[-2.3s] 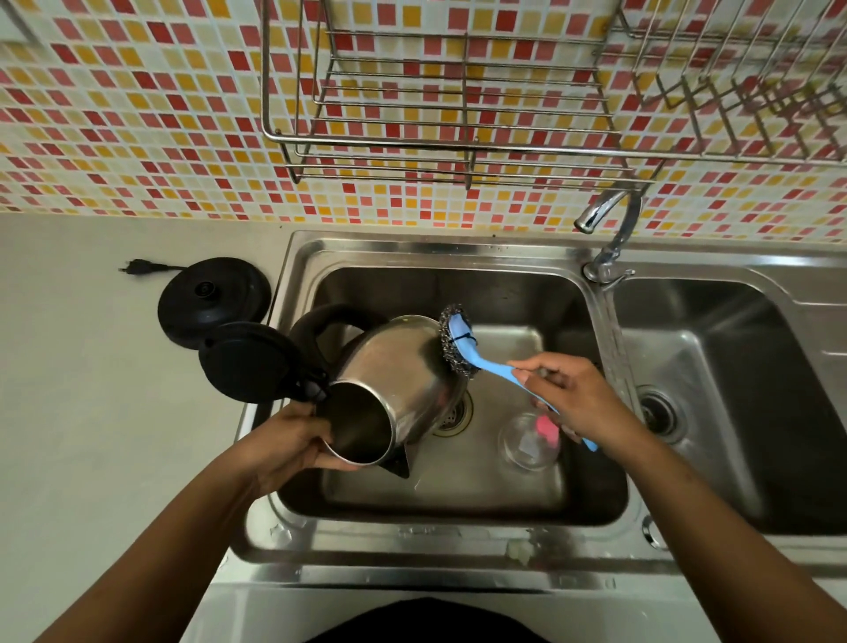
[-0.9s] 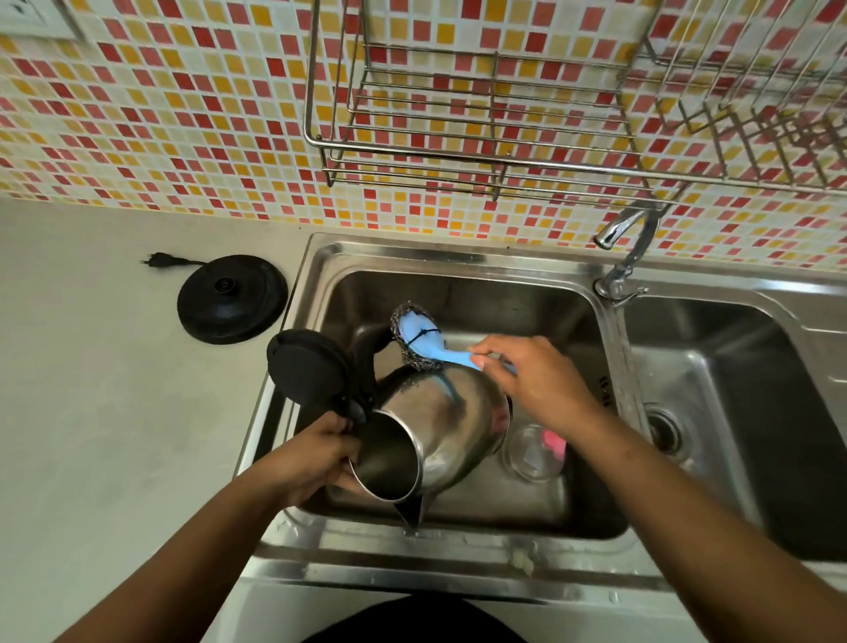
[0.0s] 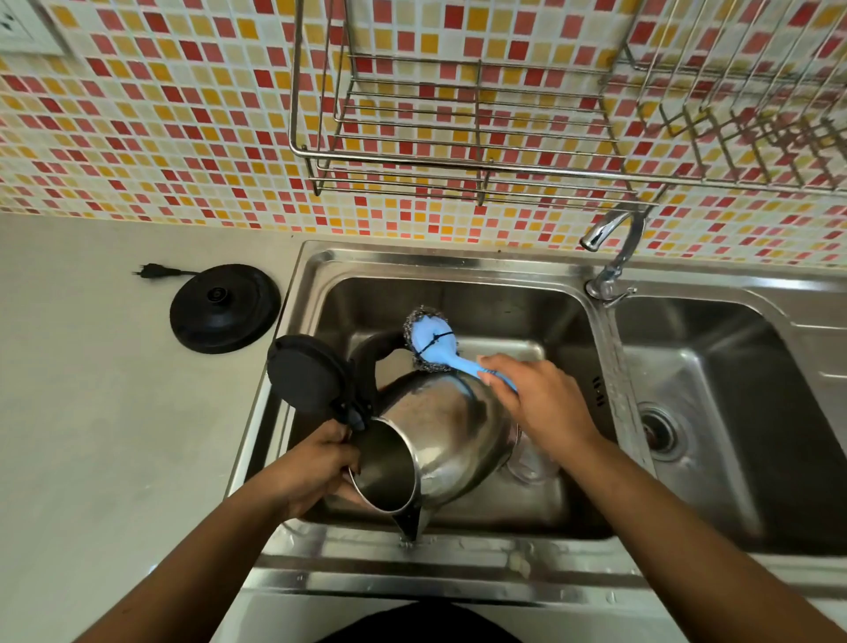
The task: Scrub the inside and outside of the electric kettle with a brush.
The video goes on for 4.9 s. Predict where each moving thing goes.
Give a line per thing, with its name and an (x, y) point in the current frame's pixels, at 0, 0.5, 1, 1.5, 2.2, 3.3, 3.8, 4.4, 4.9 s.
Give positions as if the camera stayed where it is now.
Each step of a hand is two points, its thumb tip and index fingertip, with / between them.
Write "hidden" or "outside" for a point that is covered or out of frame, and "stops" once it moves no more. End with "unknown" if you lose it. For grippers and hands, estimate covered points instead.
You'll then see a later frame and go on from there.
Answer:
steel electric kettle with black lid: (431, 435) (427, 431) (425, 423) (417, 428) (420, 420) (428, 422) (421, 424) (401, 414) (400, 414)
blue brush with steel wool head: (463, 365) (473, 380) (423, 409) (445, 415) (476, 357) (492, 360) (476, 365) (472, 409) (463, 415)
left hand: (359, 467)/(371, 443) (364, 463)/(384, 430) (359, 457)/(379, 427) (353, 457)/(369, 433) (353, 453)/(368, 423) (360, 456)/(376, 423) (362, 454)/(376, 426) (352, 454)/(362, 416) (368, 451)/(373, 409)
right hand: (483, 372)/(476, 357) (499, 395)/(494, 376) (455, 436)/(441, 406) (476, 447)/(465, 417) (492, 380)/(491, 356) (506, 388)/(505, 364) (492, 397)/(491, 369) (488, 435)/(479, 414) (479, 437)/(473, 424)

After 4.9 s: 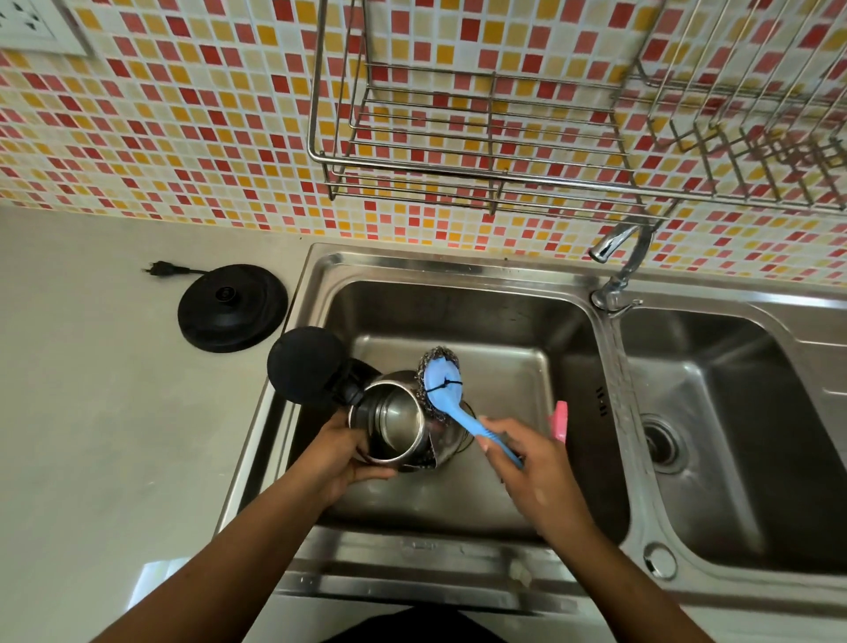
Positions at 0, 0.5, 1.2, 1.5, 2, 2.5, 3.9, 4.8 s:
steel electric kettle with black lid: (404, 419) (424, 440) (426, 446) (423, 454) (415, 449) (415, 451) stops
blue brush with steel wool head: (467, 422) (503, 446) (493, 429) (449, 427) hidden hidden (434, 438) (438, 433)
left hand: (371, 455)/(377, 413) (407, 455)/(395, 430) (399, 406)/(392, 381) (394, 422)/(386, 402) (393, 431)/(379, 405) (395, 427)/(378, 408) (388, 418)/(354, 404) (389, 418)/(354, 402)
right hand: (483, 444)/(477, 431) (508, 474)/(501, 444) (520, 470)/(504, 437) (465, 428)/(462, 416) (438, 435)/(428, 421) (438, 432)/(432, 422) (445, 405)/(450, 414) (459, 404)/(451, 416)

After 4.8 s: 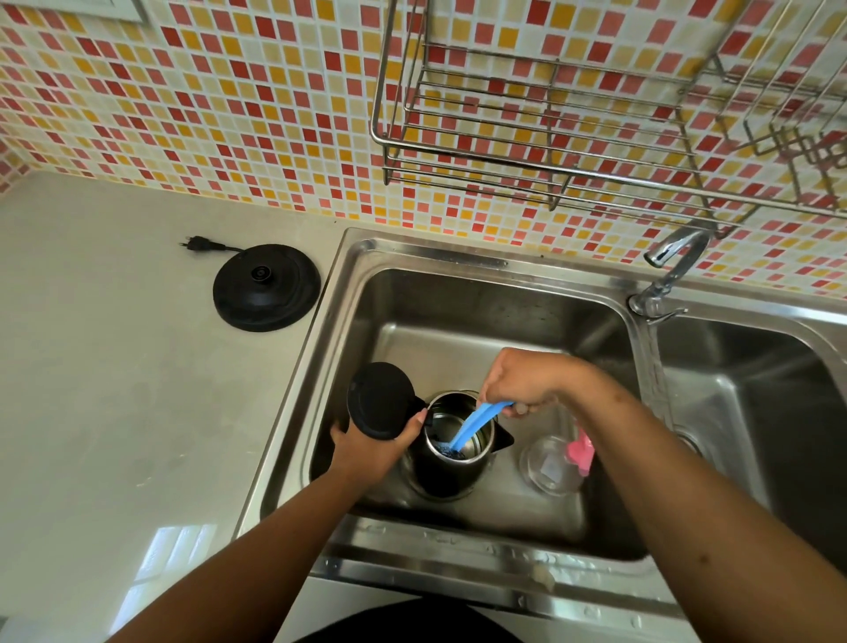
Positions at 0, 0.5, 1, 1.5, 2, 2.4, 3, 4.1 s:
blue brush with steel wool head: (468, 430) (474, 431) (476, 436) (463, 443) (456, 433) (449, 425) (458, 433) (446, 397)
left hand: (421, 410)/(382, 390) (421, 408)/(375, 386) (421, 411)/(378, 389) (421, 412)/(384, 390) (423, 411)/(386, 388) (422, 412)/(386, 388) (423, 413)/(386, 389) (430, 417)/(384, 411)
right hand: (492, 401)/(482, 413) (482, 396)/(477, 406) (470, 403)/(469, 406) (462, 439)/(455, 433) (468, 421)/(461, 413) (458, 421)/(455, 414) (467, 427)/(463, 418) (456, 408)/(475, 400)

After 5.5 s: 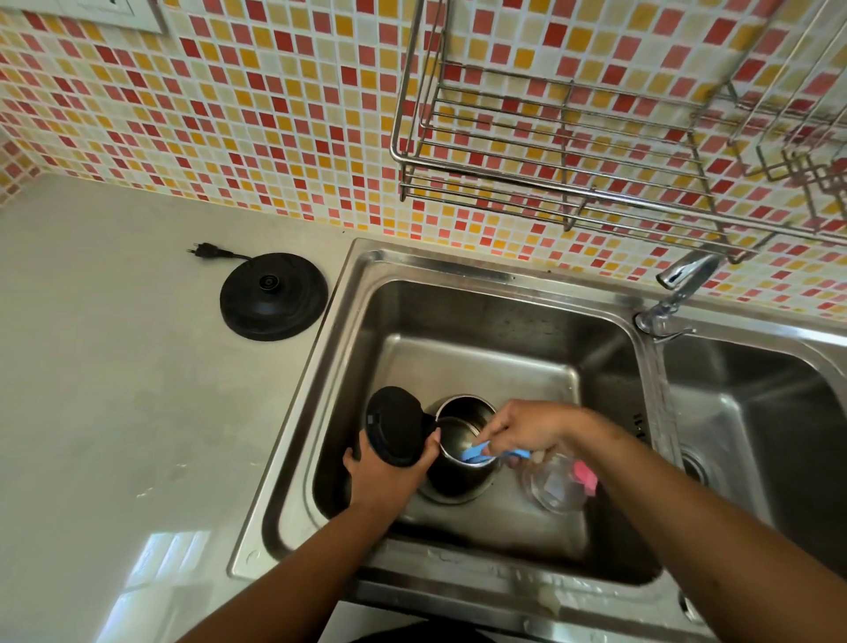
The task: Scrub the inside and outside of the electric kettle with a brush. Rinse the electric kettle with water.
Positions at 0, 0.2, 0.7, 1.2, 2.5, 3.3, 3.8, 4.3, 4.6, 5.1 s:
steel electric kettle with black lid: (459, 448) (461, 452) (460, 451) (462, 453) (470, 441) (582, 374) (594, 367) (584, 349) (582, 335) (600, 323)
blue brush with steel wool head: (482, 452) (492, 439) (476, 442) (540, 423) (526, 471) stops
left hand: (435, 435)/(387, 416) (436, 436)/(393, 414) (440, 434)/(391, 417) (445, 436)/(396, 415) (440, 397)/(422, 382) (564, 315)/(526, 319) (579, 295)/(550, 319) (554, 275)/(532, 301) (546, 268)/(523, 290) (573, 253)/(534, 281)
right hand: (490, 451)/(479, 452) (502, 411)/(500, 417) (486, 430)/(488, 426) (567, 415)/(547, 410) (545, 467)/(546, 436) (638, 353)/(655, 320) (631, 318)/(634, 296) (617, 331)/(619, 289) (575, 344)/(582, 298) (576, 375)/(567, 329)

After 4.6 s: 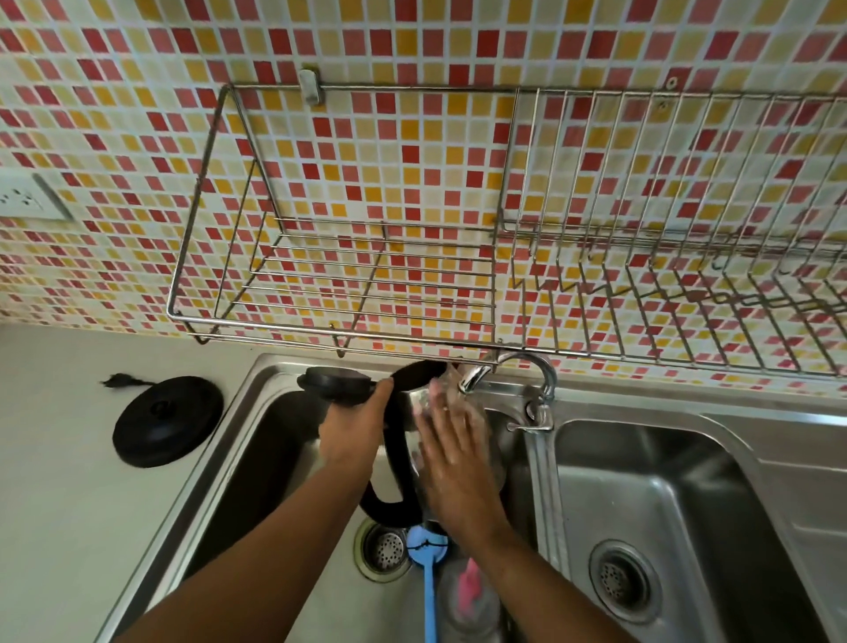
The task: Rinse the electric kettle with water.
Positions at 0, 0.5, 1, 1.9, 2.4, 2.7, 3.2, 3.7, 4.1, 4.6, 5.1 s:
steel electric kettle with black lid: (426, 440) (438, 427) (425, 430) (423, 464) (435, 477) (437, 487) (420, 471) (414, 458) (438, 461) (438, 477) (383, 543)
left hand: (382, 379)/(376, 398) (385, 366)/(379, 390) (361, 380)/(358, 399) (396, 436)/(361, 410) (418, 462)/(373, 411) (416, 477)/(374, 426) (399, 444)/(379, 417) (389, 435)/(359, 413) (414, 431)/(386, 414) (410, 444)/(384, 428) (350, 535)/(304, 504)
right hand: (415, 451)/(420, 404) (422, 483)/(410, 435) (432, 498)/(443, 437) (477, 400)/(453, 412) (448, 411)/(433, 417) (445, 428)/(422, 427) (484, 430)/(469, 422) (466, 420)/(462, 414) (493, 410)/(484, 419) (543, 437)/(541, 411) (420, 509)/(451, 483)

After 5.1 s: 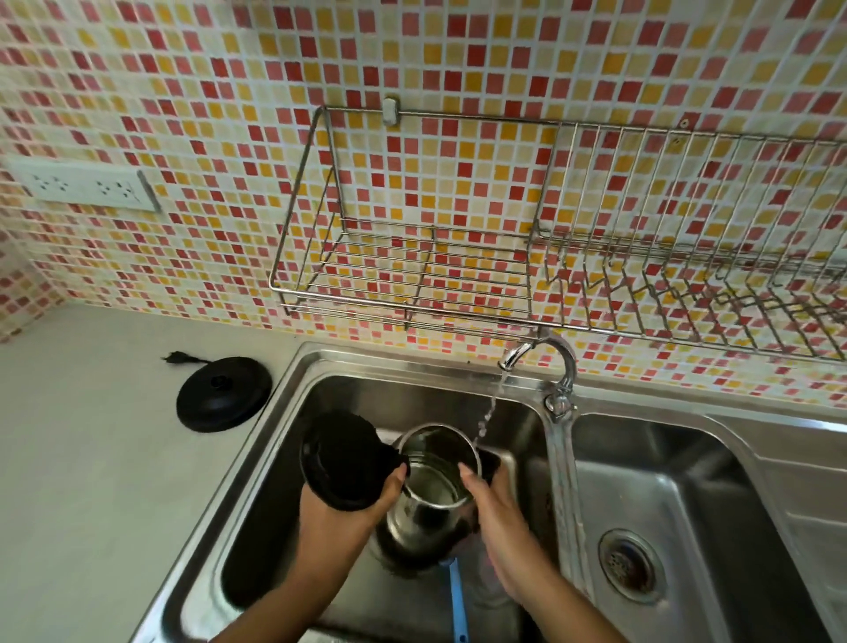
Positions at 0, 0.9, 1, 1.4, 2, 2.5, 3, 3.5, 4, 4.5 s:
steel electric kettle with black lid: (430, 493) (385, 501) (383, 490) (388, 503) (345, 514) (316, 519) (274, 513) (294, 484) (307, 497) (448, 489)
left hand: (408, 478)/(372, 449) (347, 491)/(325, 457) (341, 487)/(318, 452) (348, 503)/(321, 465) (395, 430)/(352, 422) (397, 441)/(365, 410) (389, 473)/(359, 440) (412, 474)/(394, 439) (427, 472)/(401, 440) (439, 458)/(442, 458)
right hand: (461, 467)/(480, 457) (425, 451)/(432, 453) (419, 454)/(429, 452) (416, 462)/(433, 460) (440, 498)/(407, 494) (534, 497)/(527, 494) (558, 530)/(584, 509) (561, 535)/(578, 500) (560, 538)/(574, 499) (561, 452)/(588, 428)

